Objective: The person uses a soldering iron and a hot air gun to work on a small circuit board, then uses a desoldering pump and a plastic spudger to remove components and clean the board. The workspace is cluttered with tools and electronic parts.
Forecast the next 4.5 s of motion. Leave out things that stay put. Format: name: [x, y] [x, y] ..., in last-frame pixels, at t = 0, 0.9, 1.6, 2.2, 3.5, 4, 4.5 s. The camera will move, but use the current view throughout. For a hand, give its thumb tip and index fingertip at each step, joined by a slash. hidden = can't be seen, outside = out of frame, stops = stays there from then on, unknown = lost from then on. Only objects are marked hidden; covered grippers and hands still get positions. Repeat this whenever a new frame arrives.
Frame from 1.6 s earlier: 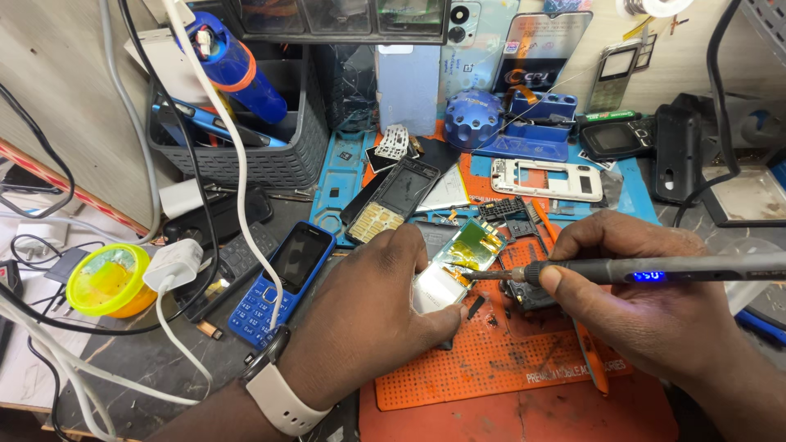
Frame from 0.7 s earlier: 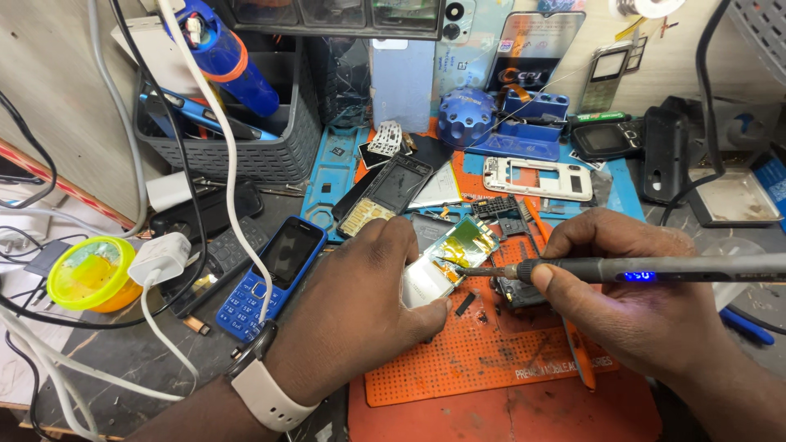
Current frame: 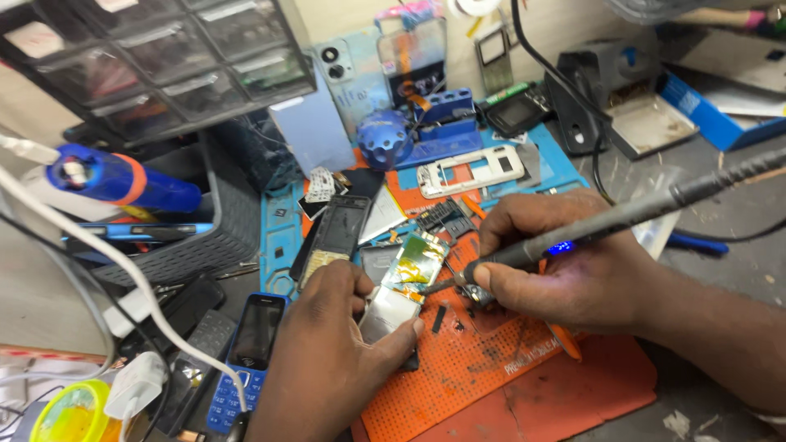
grey digital soldering iron: [570, 236] [548, 256] [549, 258] [560, 254] [552, 257] stops
left hand: [419, 323]/[363, 279] [359, 278]/[355, 278] [361, 276]/[372, 264] [361, 275]/[366, 268] [382, 266]/[375, 263] [395, 275]/[383, 272] [388, 275]/[382, 271]

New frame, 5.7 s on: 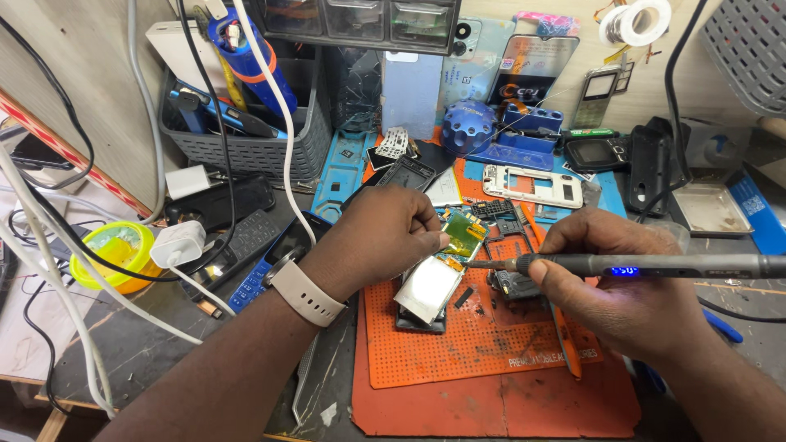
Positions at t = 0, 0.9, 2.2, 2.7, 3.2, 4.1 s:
right hand: [537, 272]/[550, 265] [541, 277]/[551, 261] [549, 284]/[544, 261] [555, 278]/[549, 258] [549, 282]/[546, 261] [548, 282]/[546, 261]

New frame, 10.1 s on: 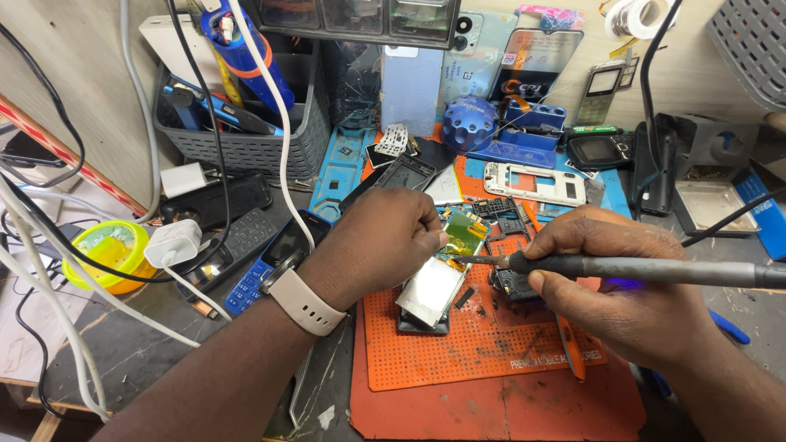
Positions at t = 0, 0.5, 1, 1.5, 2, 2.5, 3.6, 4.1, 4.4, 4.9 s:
grey digital soldering iron: [605, 268] [606, 267] [606, 265] [608, 266] [608, 266] [608, 268] [608, 253] stops
right hand: [540, 281]/[539, 260] [537, 280]/[537, 258] [541, 278]/[543, 258] [544, 279]/[546, 258] [545, 279]/[545, 257] [545, 280]/[545, 259] [542, 261]/[547, 253] stops

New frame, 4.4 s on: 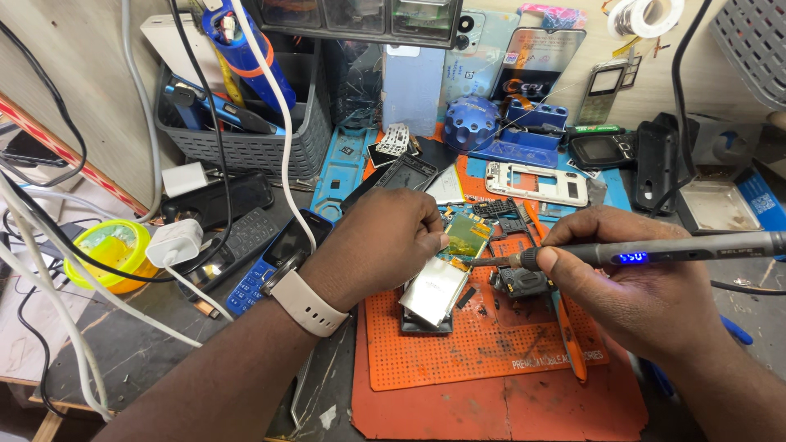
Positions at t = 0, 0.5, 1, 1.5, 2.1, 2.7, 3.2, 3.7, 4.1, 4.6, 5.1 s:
left hand: [443, 242]/[429, 241] [445, 243]/[428, 243] [443, 242]/[430, 241] [443, 243]/[431, 239] [443, 244]/[429, 241] [469, 317]/[427, 242] [459, 313]/[426, 234] stops

